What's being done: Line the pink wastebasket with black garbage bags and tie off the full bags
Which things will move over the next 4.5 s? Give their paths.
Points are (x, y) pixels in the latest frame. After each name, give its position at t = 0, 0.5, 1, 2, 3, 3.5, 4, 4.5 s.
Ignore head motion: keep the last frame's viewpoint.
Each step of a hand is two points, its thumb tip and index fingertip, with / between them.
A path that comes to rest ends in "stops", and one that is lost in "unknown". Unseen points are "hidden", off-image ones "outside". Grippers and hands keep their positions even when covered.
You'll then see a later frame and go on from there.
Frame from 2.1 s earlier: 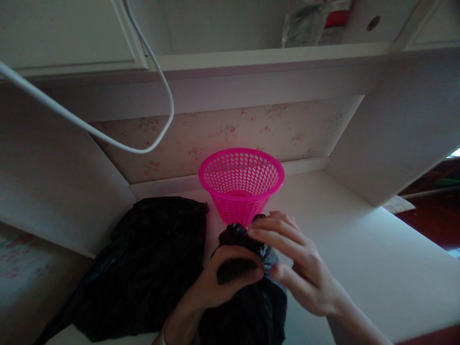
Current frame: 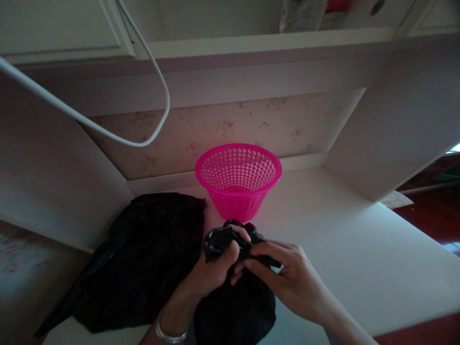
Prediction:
filled black garbage bag: (239, 302) (238, 301) (245, 296) (242, 295) (246, 279) (244, 275) (248, 279) (283, 267)
left hand: (237, 242)/(247, 242) (251, 252)/(247, 284) (252, 263)/(252, 264) (242, 256)/(253, 253) (223, 288)/(242, 278) (229, 298)/(234, 293) (259, 244)/(261, 243) (298, 306)/(289, 258)
right hand: (244, 258)/(242, 265) (257, 292)/(237, 252) (287, 207)/(275, 212) (255, 246)/(237, 238) (258, 214)/(255, 211) (261, 210)/(256, 209) (268, 261)/(266, 240) (292, 254)/(281, 239)

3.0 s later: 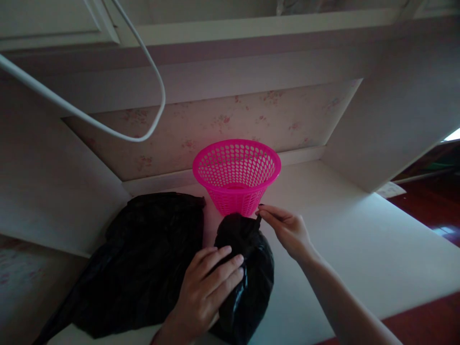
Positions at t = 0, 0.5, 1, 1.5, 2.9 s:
filled black garbage bag: (250, 278) (248, 274) (254, 278) (288, 264) (334, 207)
left hand: (227, 288)/(246, 276) (233, 298)/(238, 293) (262, 242)/(263, 240) (304, 303)/(293, 255) (141, 264)/(140, 255)
right hand: (259, 211)/(255, 208) (262, 207)/(257, 206) (272, 259)/(269, 238) (294, 250)/(283, 235) (299, 213)/(302, 211)

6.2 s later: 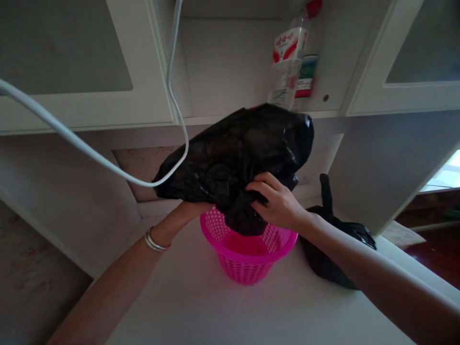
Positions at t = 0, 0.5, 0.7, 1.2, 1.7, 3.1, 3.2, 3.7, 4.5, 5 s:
empty black garbage bag: (241, 163) (240, 215) (240, 216) (242, 209) (246, 220) (246, 245) (246, 248) (239, 244) (232, 246) (238, 242)
pink mesh wastebasket: (248, 249) (248, 249) (248, 249) (248, 249) (248, 249) (246, 242) (247, 244) (238, 248) (234, 245) (240, 245)
right hand: (254, 200)/(242, 194) (290, 194)/(289, 179) (281, 216)/(271, 193) (295, 191)/(286, 196) (286, 206)/(298, 218) (269, 196)/(264, 197) (266, 196)/(262, 198) (259, 205)/(257, 209) (249, 252)/(244, 237) (249, 300)/(256, 296)

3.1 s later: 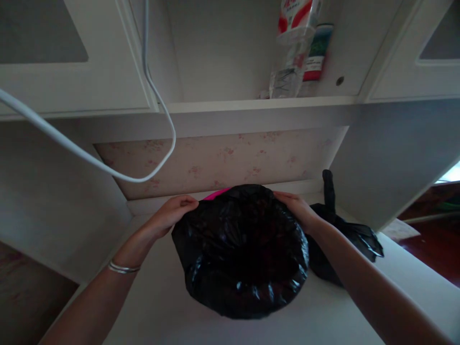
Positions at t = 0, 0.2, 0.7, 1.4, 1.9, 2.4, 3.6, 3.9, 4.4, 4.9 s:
empty black garbage bag: (243, 251) (243, 255) (235, 247) (227, 254) (233, 248) (229, 254) (230, 248) (230, 247) (234, 247) (234, 249)
pink mesh wastebasket: (243, 254) (244, 258) (234, 257) (229, 259) (235, 257) (236, 257) (233, 248) stops
right hand: (269, 194)/(263, 195) (266, 194)/(261, 197) (257, 204)/(255, 208) (246, 267)/(241, 247) (246, 323)/(254, 315) (296, 274)/(282, 286) (282, 238)/(283, 226) (279, 237)/(279, 230) (274, 245)/(274, 244) (275, 245)/(271, 239)

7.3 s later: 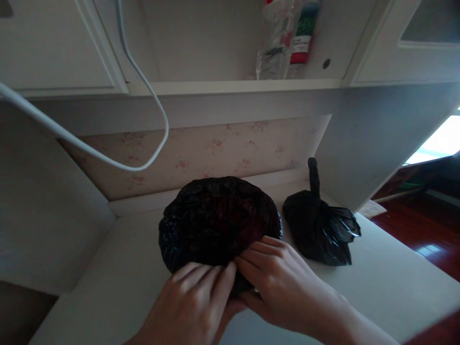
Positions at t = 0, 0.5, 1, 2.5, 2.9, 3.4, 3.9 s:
empty black garbage bag: (219, 230) (217, 242) (208, 232) (196, 222) (209, 247) (211, 243) (208, 262)
pink mesh wastebasket: (224, 233) (220, 245) (211, 236) (196, 229) (205, 249) (208, 249) (205, 260)
left hand: (240, 305)/(236, 278) (167, 274)/(188, 289) (235, 299)/(231, 265) (213, 270)/(214, 257) (167, 247)/(165, 267) (214, 330)/(218, 288) (158, 307)/(191, 285)
right hand: (232, 289)/(242, 278) (231, 333)/(236, 271) (232, 284)/(240, 268) (214, 275)/(223, 253) (229, 330)/(212, 261) (245, 336)/(239, 302) (261, 328)/(233, 301)

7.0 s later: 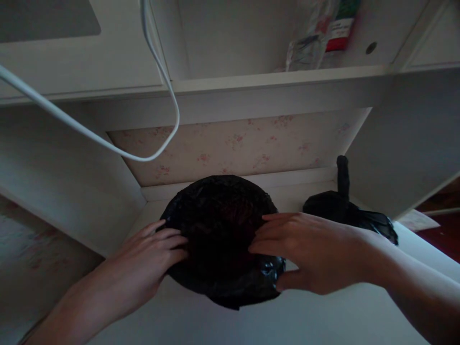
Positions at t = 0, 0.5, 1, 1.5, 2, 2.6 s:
empty black garbage bag: (223, 240) (214, 231) (194, 230) (225, 237) (228, 238) (224, 244)
pink mesh wastebasket: (225, 240) (216, 233) (197, 232) (223, 239) (225, 238) (222, 244)
left hand: (168, 262)/(196, 261) (226, 281)/(228, 286) (204, 315)/(212, 264) (204, 277)/(211, 289) (224, 306)/(246, 292) (245, 334)/(224, 286)
right hand: (274, 284)/(250, 262) (248, 274)/(251, 264) (241, 275)/(224, 242) (241, 310)/(249, 280) (254, 294)/(259, 287) (266, 315)/(248, 272)

